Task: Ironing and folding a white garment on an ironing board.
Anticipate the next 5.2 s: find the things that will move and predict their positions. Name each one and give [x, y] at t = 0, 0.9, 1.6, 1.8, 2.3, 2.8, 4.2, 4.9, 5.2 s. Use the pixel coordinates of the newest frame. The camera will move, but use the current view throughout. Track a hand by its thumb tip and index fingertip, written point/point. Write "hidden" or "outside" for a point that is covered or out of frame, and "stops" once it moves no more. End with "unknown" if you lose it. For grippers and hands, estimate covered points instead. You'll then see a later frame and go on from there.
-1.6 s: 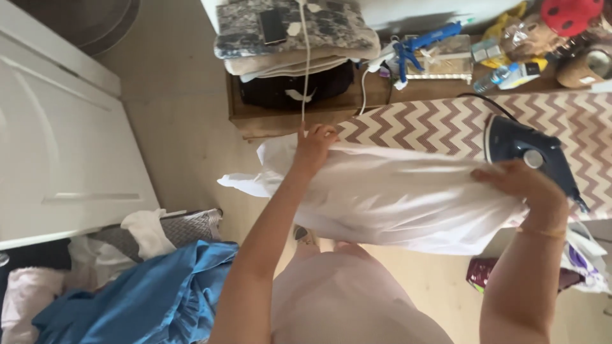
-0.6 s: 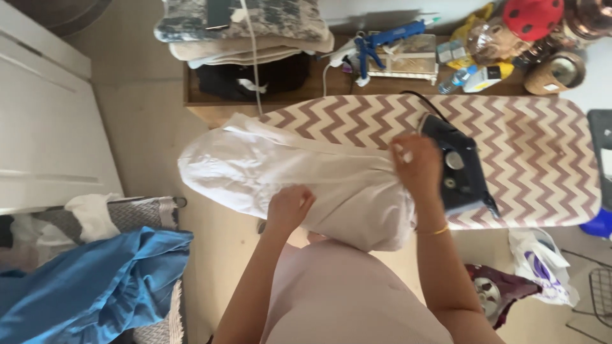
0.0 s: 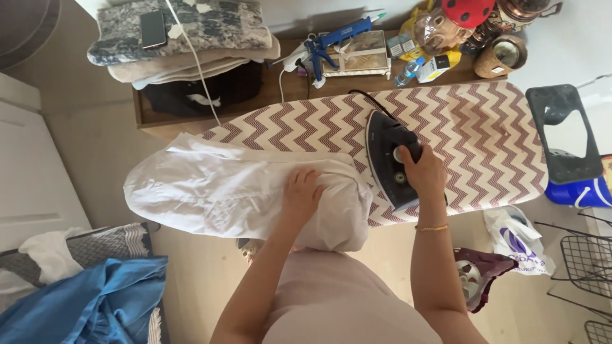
white long-sleeved shirt: [249, 193] [241, 171] [260, 178] [258, 174] [236, 164] [214, 175] [202, 200] [205, 197] [184, 195]
dark blue steam iron: [396, 161] [237, 199] [234, 200] [234, 198] [232, 199] [263, 212] [190, 165] [194, 168] [197, 163]
left hand: [322, 188]/[317, 173] [163, 163]/[162, 153] [239, 135]/[242, 133] [233, 129]/[245, 129] [201, 147]/[198, 135] [188, 157]/[180, 156] [140, 172]/[128, 169] [136, 179]/[125, 176] [142, 174]/[131, 169]
right hand: [400, 148]/[417, 157] [228, 203]/[252, 188] [226, 214]/[249, 204] [225, 208]/[248, 201] [225, 210]/[248, 200] [261, 217]/[282, 218] [190, 172]/[213, 158] [199, 180]/[221, 163] [198, 166]/[224, 158]

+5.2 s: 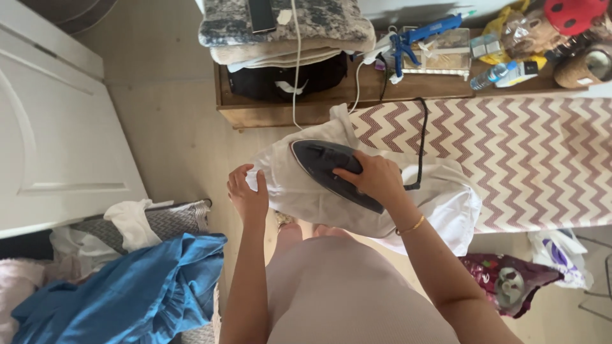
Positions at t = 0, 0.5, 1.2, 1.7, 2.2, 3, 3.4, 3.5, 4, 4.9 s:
white long-sleeved shirt: [330, 205] [363, 185] [363, 185] [363, 185] [363, 185] [375, 209] [354, 211] [349, 218] [212, 258] [203, 217]
dark blue steam iron: [339, 172] [391, 229] [381, 225] [365, 222] [529, 198] [571, 192] stops
left hand: [261, 173]/[251, 167] [334, 167]/[338, 161] [332, 164]/[345, 153] [315, 145]/[322, 137] [399, 175]/[404, 168] [423, 195]/[425, 186] [373, 220]/[370, 209] [350, 239]/[344, 227] [151, 294]/[133, 293] [84, 175]/[69, 167]
right hand: [336, 174]/[356, 166] [389, 238]/[408, 234] [376, 230]/[393, 234] [358, 227]/[378, 227] [536, 192]/[551, 199] [443, 215]/[442, 203] [414, 267]/[401, 242] [399, 261]/[388, 235] [286, 250]/[287, 244] [361, 220]/[357, 207]

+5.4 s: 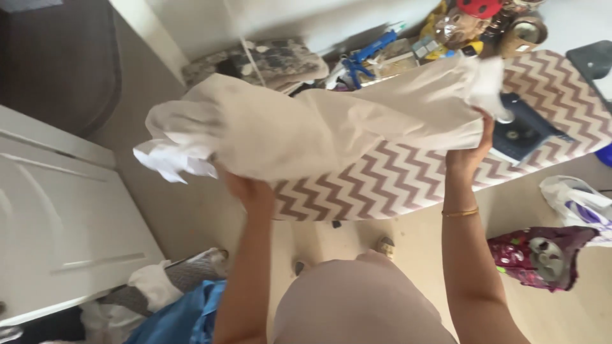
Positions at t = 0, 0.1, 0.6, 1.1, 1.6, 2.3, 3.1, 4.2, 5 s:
white long-sleeved shirt: [306, 124] [319, 141] [359, 157] [359, 157] [374, 156] [396, 152] [385, 159] [374, 160] [377, 155]
dark blue steam iron: [521, 127] [521, 127] [521, 127] [545, 110] [573, 97] stops
left hand: [263, 168]/[235, 154] [315, 199]/[303, 185] [389, 189]/[367, 166] [421, 140]/[423, 132] [418, 148]/[417, 137] [381, 137]/[365, 138] [395, 130]/[386, 129] [387, 128]/[380, 127] [397, 123]/[391, 123]
right hand: [463, 122]/[470, 108] [450, 152]/[450, 126] [525, 120]/[551, 101] [562, 101]/[583, 99] [469, 156]/[462, 172] [531, 113]/[529, 118] [499, 126]/[493, 119] [405, 126]/[407, 119] [499, 123]/[496, 122]

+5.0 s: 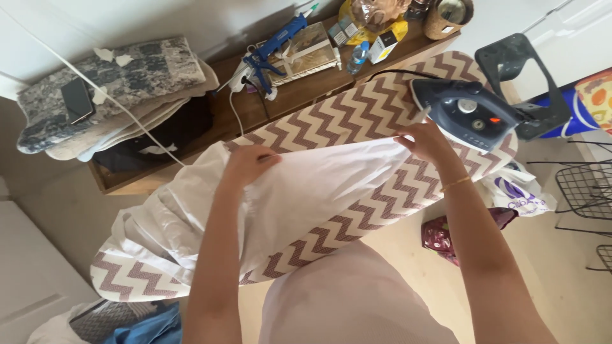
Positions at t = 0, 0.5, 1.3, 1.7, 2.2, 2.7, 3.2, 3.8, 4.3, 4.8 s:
white long-sleeved shirt: [253, 205] [252, 210] [257, 194] [246, 199] [239, 203] [246, 199] stops
dark blue steam iron: [464, 112] [464, 112] [464, 112] [464, 112] [464, 112] [464, 112] [464, 112] [456, 114] [478, 84] [461, 148]
left hand: [278, 160]/[274, 157] [266, 186]/[264, 185] [269, 153]/[261, 152] [260, 155]/[249, 155] [254, 156]/[245, 155] [274, 156]/[276, 148] [340, 173]/[323, 152] [404, 158]/[397, 139] [420, 156]/[420, 145] [400, 153]/[399, 143]
right hand: [395, 140]/[394, 137] [426, 160]/[423, 158] [347, 154]/[340, 140] [264, 194]/[268, 162] [254, 197]/[257, 168] [300, 198]/[294, 175] [351, 184]/[351, 157] [465, 108]/[481, 99] [491, 80]/[511, 65] [475, 141]/[490, 137]

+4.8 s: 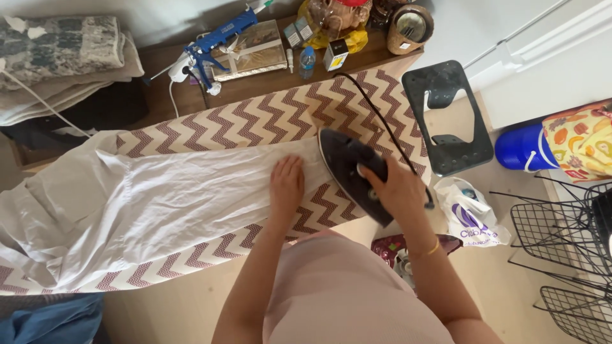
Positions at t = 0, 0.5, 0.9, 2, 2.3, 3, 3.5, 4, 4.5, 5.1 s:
white long-sleeved shirt: [129, 205] [129, 205] [129, 205] [129, 205] [129, 205] [129, 205] [129, 205] [129, 205] [122, 212] [108, 211]
dark blue steam iron: [359, 174] [344, 165] [349, 177] [317, 160] [285, 167] [317, 129] [266, 162] [185, 171] [183, 174] [174, 173]
left hand: [303, 172]/[303, 162] [308, 176]/[303, 155] [308, 177]/[304, 155] [234, 175]/[224, 161] [223, 177]/[212, 162] [264, 175]/[256, 154] [202, 167]/[185, 150] [126, 177]/[112, 161] [136, 167]/[131, 156] [122, 159]/[119, 157]
right hand: [363, 170]/[384, 167] [345, 153]/[364, 149] [351, 167]/[369, 168] [315, 175]/[326, 148] [283, 174]/[299, 155] [310, 126]/[329, 114] [260, 171]/[279, 151] [168, 178]/[188, 156] [168, 183]/[195, 165] [156, 180]/[183, 164]

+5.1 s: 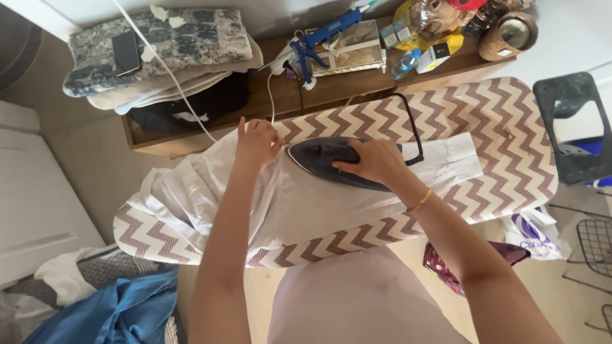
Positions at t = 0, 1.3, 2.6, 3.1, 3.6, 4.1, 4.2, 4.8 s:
white long-sleeved shirt: [268, 191] [268, 167] [262, 166] [257, 163] [260, 171] stops
dark blue steam iron: [342, 161] [346, 150] [369, 185] [336, 210] [388, 186] [352, 214] [342, 215] [339, 199]
left hand: [283, 142]/[276, 140] [279, 207]/[270, 214] [277, 211]/[269, 209] [281, 218]/[275, 223] [273, 224]/[271, 225] [274, 228]/[273, 240] [272, 231]/[271, 240] [265, 235]/[263, 240]
right hand: [336, 166]/[356, 154] [360, 156]/[344, 133] [367, 182]/[378, 183] [331, 211]/[340, 200] [390, 190]/[386, 174] [352, 221]/[349, 199] [339, 225]/[338, 201] [342, 215]/[343, 188]

